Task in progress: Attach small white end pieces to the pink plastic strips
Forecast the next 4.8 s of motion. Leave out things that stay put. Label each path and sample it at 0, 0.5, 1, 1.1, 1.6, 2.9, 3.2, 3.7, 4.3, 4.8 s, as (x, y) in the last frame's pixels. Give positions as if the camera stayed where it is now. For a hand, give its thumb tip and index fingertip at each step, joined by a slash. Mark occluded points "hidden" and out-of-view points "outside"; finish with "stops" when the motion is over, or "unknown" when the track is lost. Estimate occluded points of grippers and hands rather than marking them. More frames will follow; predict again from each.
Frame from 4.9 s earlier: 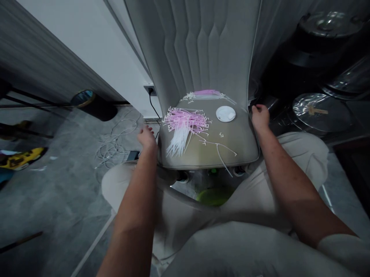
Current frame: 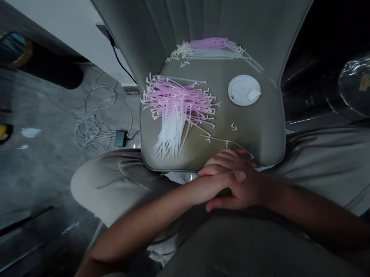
left hand: (252, 183)/(258, 178) (212, 149)/(213, 144) (208, 143)/(208, 140) (208, 143)/(207, 140) (206, 143)/(207, 142) (207, 137)/(205, 135) (209, 138)/(207, 133) (213, 140)/(213, 139) (212, 143)/(211, 149) (207, 138)/(204, 150)
right hand: (203, 214)/(199, 180) (227, 138)/(220, 133) (218, 140)/(217, 140) (220, 139)/(219, 140) (224, 141)/(220, 139) (217, 141)/(215, 141) (215, 142)/(212, 141) stops

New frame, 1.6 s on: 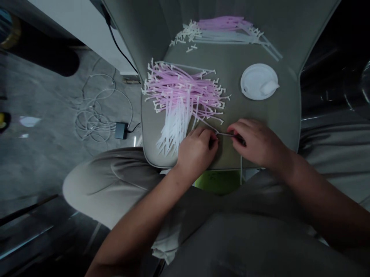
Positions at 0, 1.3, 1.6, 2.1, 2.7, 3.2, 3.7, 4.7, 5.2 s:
small white end piece: hidden (217, 132) (220, 132) (223, 135) (222, 135) (221, 136) (224, 136) stops
left hand: (213, 140)/(214, 139) (216, 134)/(213, 132) (217, 135)/(216, 130) (223, 138)/(221, 137) (221, 141)/(219, 147) (216, 136)/(212, 148) (219, 135)/(215, 149) stops
right hand: (232, 138)/(228, 136) (226, 139)/(224, 139) (223, 140)/(221, 139) (224, 142)/(223, 141) stops

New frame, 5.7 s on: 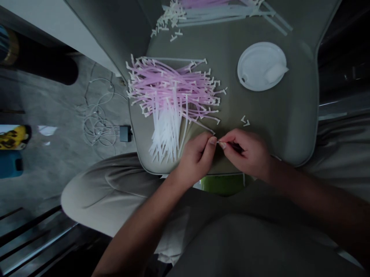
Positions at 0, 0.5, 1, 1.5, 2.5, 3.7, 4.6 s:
pink plastic strip with white branch: (235, 146) (236, 145) (236, 144) (236, 144) (237, 143) (245, 143) (250, 147)
small white end piece: (217, 142) (217, 141) (217, 140) (218, 140) (217, 138) (223, 138) (222, 129)
left hand: (217, 138)/(211, 154) (218, 142)/(213, 153) (215, 137)/(214, 151) (216, 138)/(216, 149) (214, 137)/(215, 148) (221, 138)/(220, 145) (218, 142)/(216, 143)
right hand: (221, 145)/(221, 147) (221, 145)/(221, 147) (219, 143)/(217, 145) (220, 143)/(219, 145) (226, 143)/(222, 146) (228, 138)/(226, 138) (229, 134)/(225, 135)

